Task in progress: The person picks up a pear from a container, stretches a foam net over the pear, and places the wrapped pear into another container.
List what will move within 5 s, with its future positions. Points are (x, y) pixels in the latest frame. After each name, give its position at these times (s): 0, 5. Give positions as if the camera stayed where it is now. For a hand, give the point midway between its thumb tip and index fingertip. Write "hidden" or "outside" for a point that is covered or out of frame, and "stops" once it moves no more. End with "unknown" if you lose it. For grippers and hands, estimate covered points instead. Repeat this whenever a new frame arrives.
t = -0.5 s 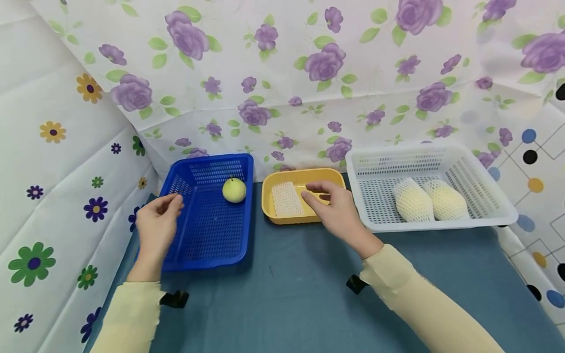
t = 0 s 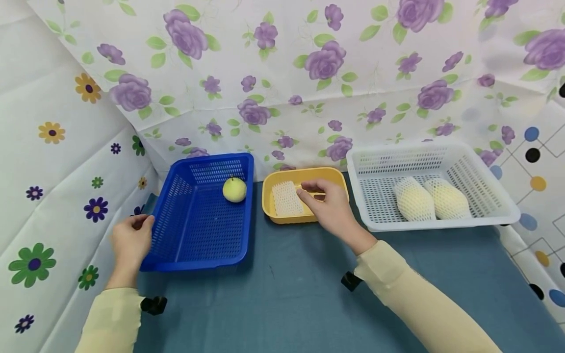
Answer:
right hand: (295, 188) (234, 185)

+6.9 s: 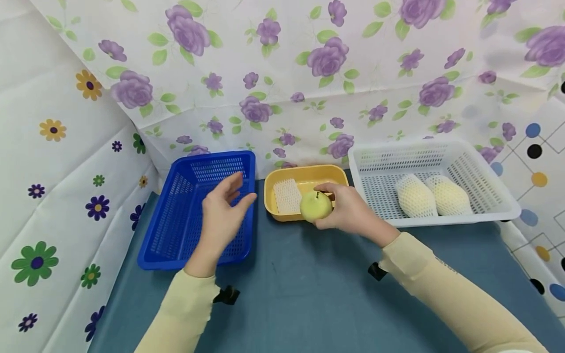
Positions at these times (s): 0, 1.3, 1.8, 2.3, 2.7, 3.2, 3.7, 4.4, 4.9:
yellow-green pear: (315, 207) (312, 223) (314, 235) (314, 240) stops
left hand: (246, 183) (308, 223) (311, 234) (310, 240) (310, 242) (311, 242) (314, 241) (309, 234) (290, 211)
right hand: (309, 206) (306, 223) (308, 235) (310, 240) (311, 241) (311, 241) (313, 240) (316, 236) (318, 216)

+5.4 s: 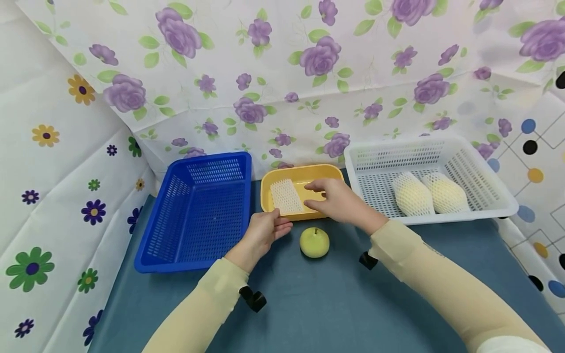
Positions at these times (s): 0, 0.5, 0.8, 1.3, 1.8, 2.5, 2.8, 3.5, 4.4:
white foam net sleeve: (286, 196) (286, 196) (283, 198) (281, 195) (285, 195) (288, 194) (294, 194) (300, 189) (316, 200)
left hand: (277, 209) (276, 214) (276, 212) (277, 213) (276, 213) (277, 213) (277, 213) (276, 212) (297, 200)
right hand: (300, 195) (285, 192) (275, 195) (277, 203) (289, 203) (295, 203) (297, 198) (303, 185) (324, 198)

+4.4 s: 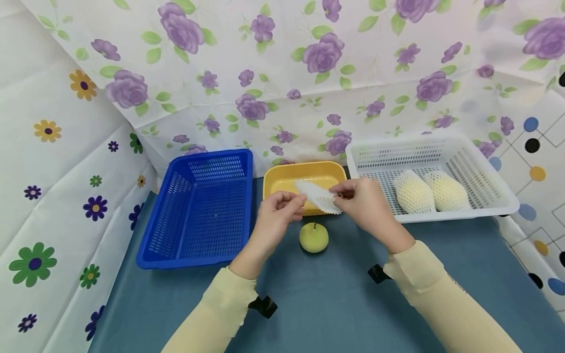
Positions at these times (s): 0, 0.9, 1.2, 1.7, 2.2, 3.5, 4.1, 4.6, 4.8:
white foam net sleeve: (318, 197) (317, 196) (318, 196) (317, 196) (316, 188) (323, 184) (324, 190) (315, 191) (315, 190)
left hand: (299, 197) (303, 196) (310, 197) (306, 195) (295, 191) (305, 194) (301, 193) (306, 195) (301, 190)

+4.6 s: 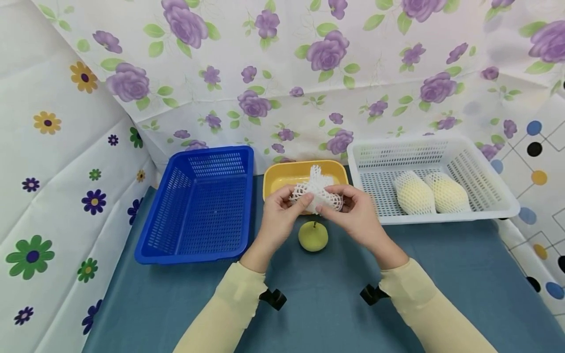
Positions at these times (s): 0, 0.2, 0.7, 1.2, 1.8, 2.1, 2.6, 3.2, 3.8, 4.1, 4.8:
yellow-green pear: (313, 236) (313, 236) (313, 236) (313, 236) (313, 236) (313, 236) (313, 236) (313, 235) (313, 235) (316, 238) (323, 252)
white foam net sleeve: (316, 190) (316, 189) (316, 187) (319, 185) (313, 185) (307, 185) (294, 184) (287, 182) stops
left hand: (307, 194) (302, 188) (303, 184) (304, 189) (301, 188) (296, 188) (282, 187) (278, 187) stops
right hand: (319, 196) (319, 196) (317, 192) (325, 186) (318, 192) (315, 192) (324, 208) (309, 231) (307, 234) (308, 235) (315, 250)

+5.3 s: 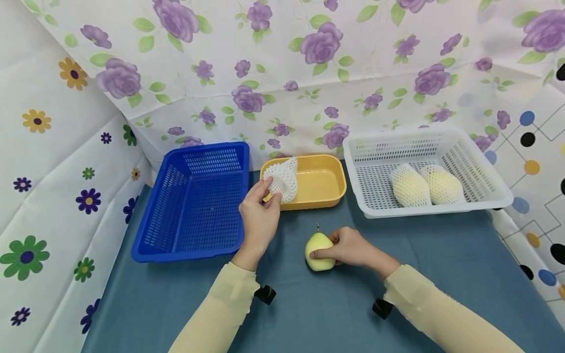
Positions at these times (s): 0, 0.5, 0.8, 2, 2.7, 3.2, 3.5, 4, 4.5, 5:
white foam net sleeve: (282, 180) (281, 181) (282, 181) (306, 196) (311, 205) (311, 209) (311, 213) (312, 207) (314, 214) (316, 223)
left hand: (274, 184) (273, 184) (273, 185) (295, 202) (300, 214) (301, 218) (301, 222) (301, 216) (302, 222) (305, 232)
right hand: (316, 252) (313, 246) (312, 244) (312, 199) (316, 212) (316, 217) (317, 222) (319, 217) (320, 222) (322, 232)

